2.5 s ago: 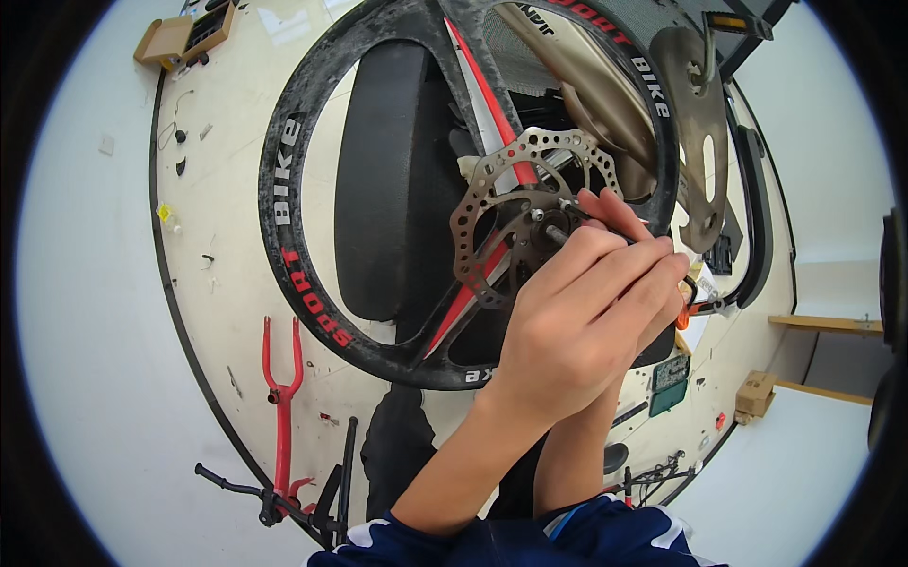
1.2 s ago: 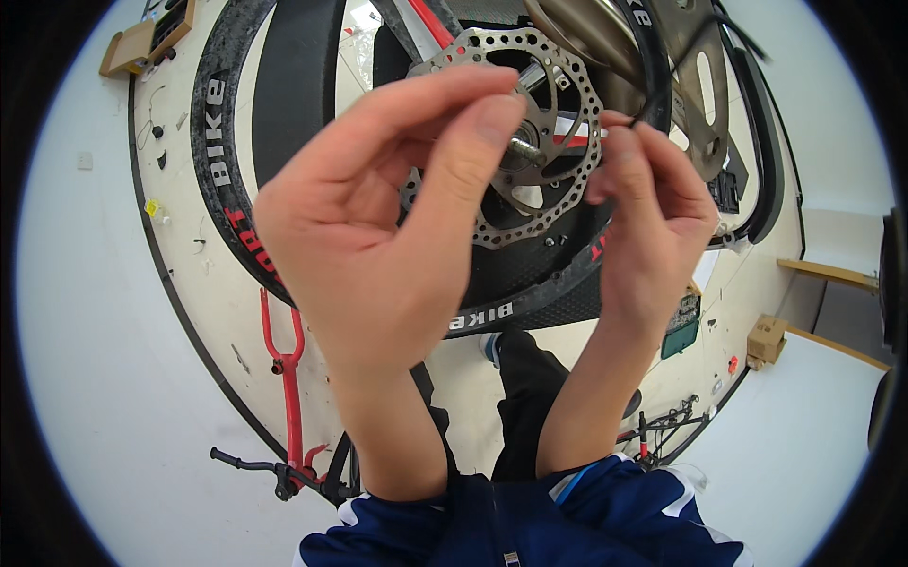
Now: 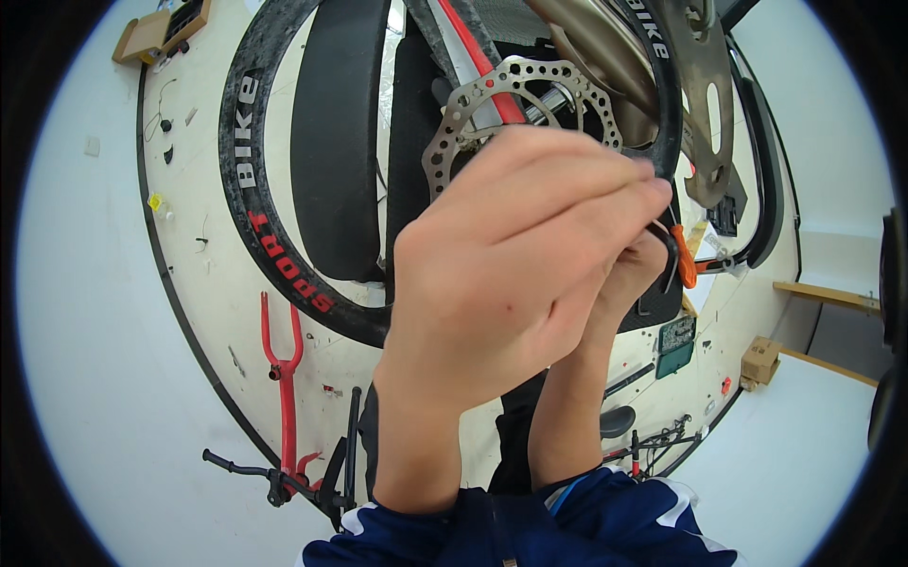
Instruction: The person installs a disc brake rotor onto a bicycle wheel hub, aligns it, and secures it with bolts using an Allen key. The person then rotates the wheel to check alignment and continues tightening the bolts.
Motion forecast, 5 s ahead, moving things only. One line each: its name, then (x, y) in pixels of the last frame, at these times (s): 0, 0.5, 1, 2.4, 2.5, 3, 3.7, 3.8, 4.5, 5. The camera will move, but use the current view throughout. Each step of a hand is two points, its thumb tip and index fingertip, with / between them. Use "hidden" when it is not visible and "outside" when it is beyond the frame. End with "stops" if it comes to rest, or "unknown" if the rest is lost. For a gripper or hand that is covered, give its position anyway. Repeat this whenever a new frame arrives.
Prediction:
silver disc brake rotor: (522, 142) (522, 142) (522, 142) (582, 172) (569, 163) (532, 171) (576, 190) (529, 186) (510, 190) (519, 192)
black Allen key: (661, 235) (426, 142) (636, 298) hidden hidden hidden hidden (539, 297) stops
left hand: (593, 207)/(648, 189) (512, 149)/(476, 87) (611, 319)/(608, 304) (421, 157)/(440, 109) (436, 151)/(442, 110) (467, 145)/(455, 93) (459, 127)/(447, 63) (398, 108)/(384, 43) (293, 121)/(318, 84) (287, 128)/(314, 96)
right hand: (531, 184)/(558, 162) (603, 176)/(629, 153) (605, 220)/(590, 218) (640, 203)/(612, 197) (627, 197)/(601, 189) (581, 220)/(547, 222) (626, 140)/(610, 162) (542, 346)/(532, 349) (564, 95)/(552, 94) (541, 391)/(537, 393)

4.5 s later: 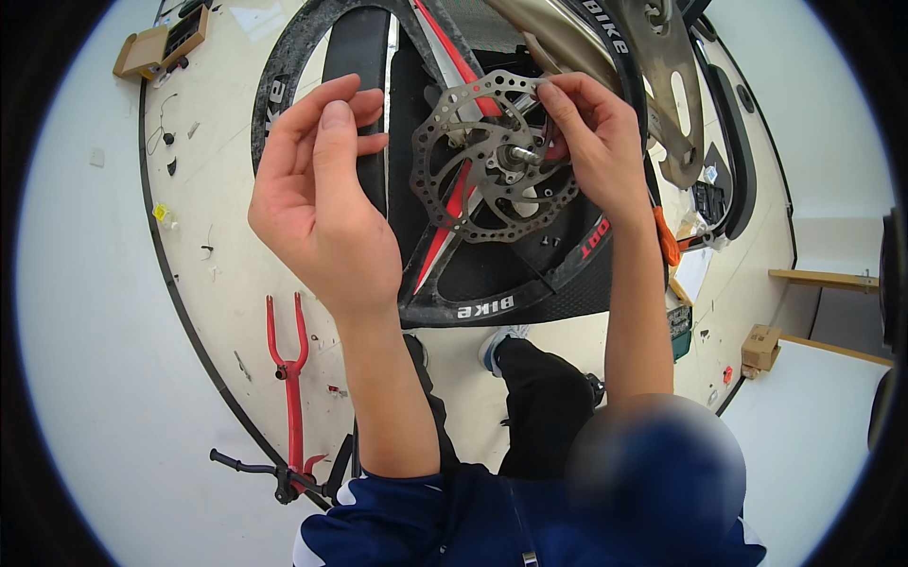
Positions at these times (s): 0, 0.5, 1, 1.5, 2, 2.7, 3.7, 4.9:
silver disc brake rotor: (497, 157) (504, 159) (516, 166) (517, 170) (523, 156) (497, 174) (488, 153) (497, 151)
right hand: (542, 91)/(533, 91) (538, 359)/(535, 362) (561, 115)/(563, 104) (575, 140)/(564, 140) (607, 190)/(601, 179) (578, 152)/(543, 157) (573, 173)/(549, 174) (568, 187)/(552, 181)

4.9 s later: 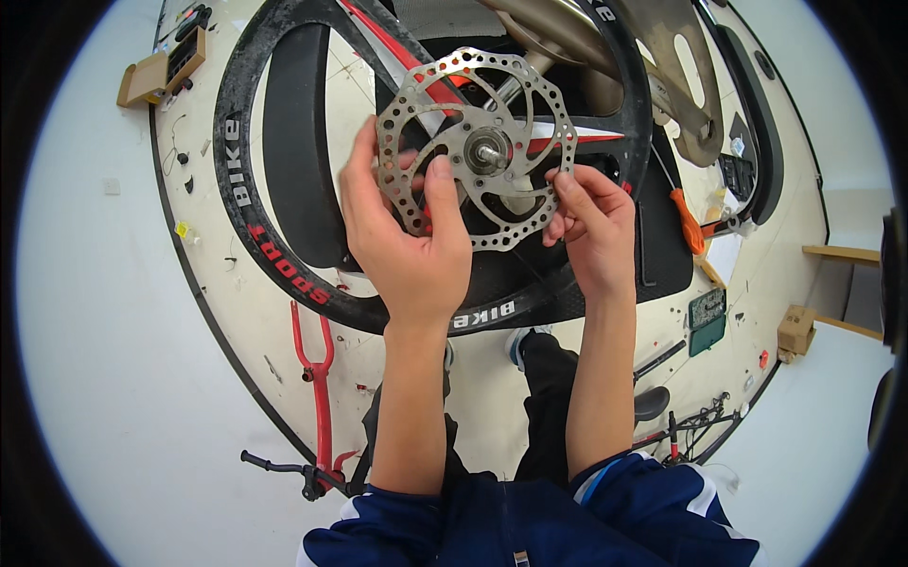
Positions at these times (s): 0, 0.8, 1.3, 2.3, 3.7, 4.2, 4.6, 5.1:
silver disc brake rotor: (475, 149) (455, 146) (471, 142) (475, 143) (471, 145) (476, 156) stops
left hand: (435, 163)/(379, 120) (420, 167)/(379, 139) (437, 164)/(407, 156) (451, 167)/(424, 165) (441, 168)/(420, 166) (461, 220)/(381, 177) (576, 308)/(578, 307) (580, 246)/(569, 223)
right hand: (559, 180)/(543, 174) (539, 166)/(542, 147) (568, 168)/(570, 134) (580, 160)/(573, 139) (541, 219)/(535, 211) (520, 248)/(509, 236) (514, 256)/(516, 243) (575, 223)/(577, 217)

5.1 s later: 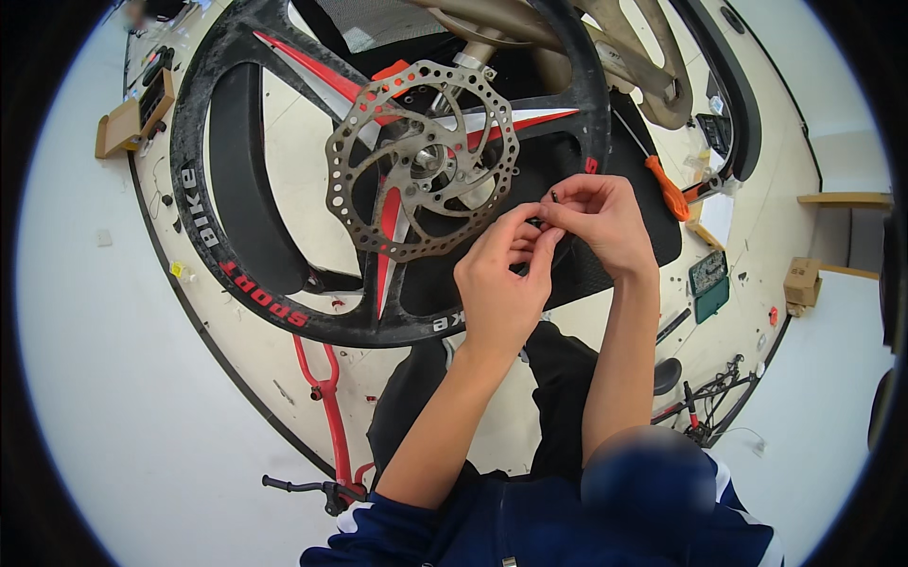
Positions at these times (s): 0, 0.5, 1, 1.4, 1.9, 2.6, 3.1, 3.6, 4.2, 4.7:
black Allen key: hidden hidden (578, 253) (565, 181) (596, 219) (591, 217) (583, 220) (590, 209) (586, 208) (569, 197)
small rotor bolt: (543, 215) (537, 205) hidden hidden hidden (560, 230) (559, 225) (559, 222) (549, 224) (528, 212)
left hand: (550, 231)/(536, 210) (537, 211)/(540, 205) (559, 228)/(560, 225) (553, 221)/(554, 216) (555, 222)/(558, 220) (547, 214)/(557, 217) (545, 216)/(559, 221) (542, 219)/(562, 209) (529, 217)/(547, 219) (504, 211)/(526, 200)
right hand: (544, 209)/(545, 202) (543, 196)/(539, 195) (579, 153)/(565, 172) (583, 148)/(553, 145) (616, 136)/(594, 188) (615, 133)/(591, 182) (622, 138)/(595, 183) (614, 137)/(593, 171) (610, 134)/(586, 149) (621, 142)/(592, 150)

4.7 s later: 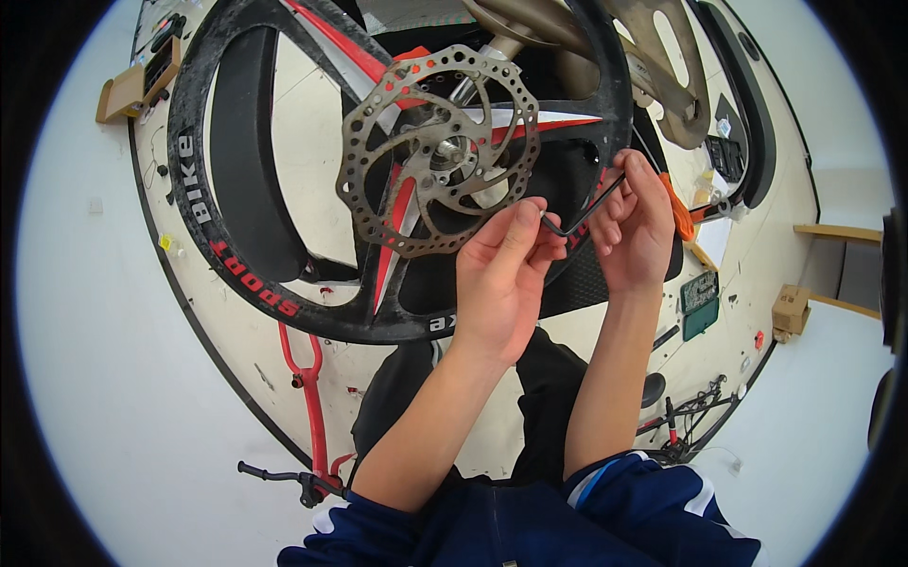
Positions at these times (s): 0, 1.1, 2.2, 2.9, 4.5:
black Allen key: (592, 207) (556, 188) (538, 181) (539, 179) (534, 173)
small rotor bolt: (543, 217) (497, 177) (493, 176) (496, 174) (490, 162)
left hand: (519, 214)/(542, 204) (486, 189)/(514, 163) (489, 197)/(509, 185) (391, 223)/(400, 203) (451, 235)/(420, 219)
right hand: (642, 156)/(611, 161) (601, 148)/(577, 160) (587, 144)/(565, 157) (578, 144)/(559, 155) (598, 145)/(572, 151)

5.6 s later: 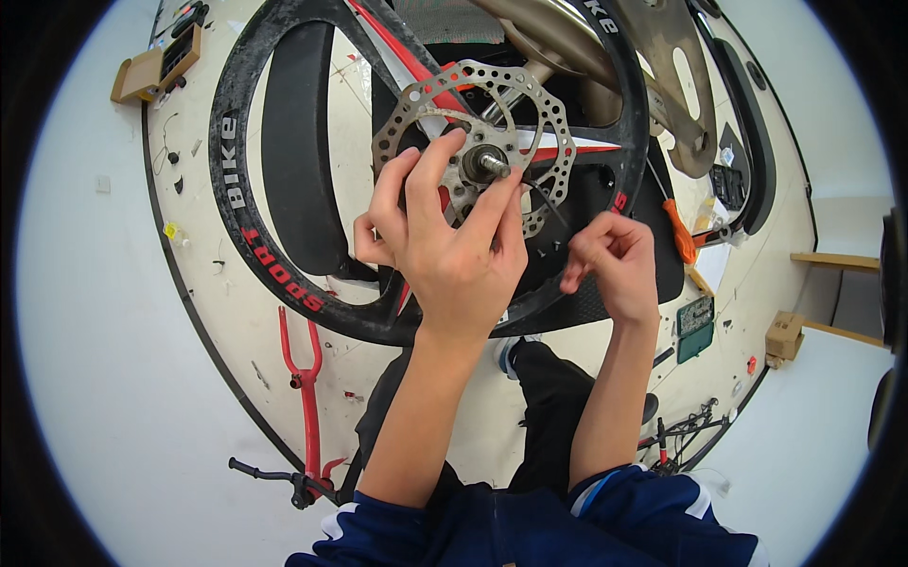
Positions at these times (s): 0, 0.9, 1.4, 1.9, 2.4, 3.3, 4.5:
black Allen key: (553, 210) (554, 255) (612, 179) (583, 227) (592, 216) (605, 216) (606, 217)
right hand: (572, 235)/(578, 248) (529, 285)/(528, 279) (561, 184)/(563, 171) (527, 194)/(547, 190) (539, 204)/(544, 178) (545, 193)/(564, 187) (543, 192)/(559, 187)

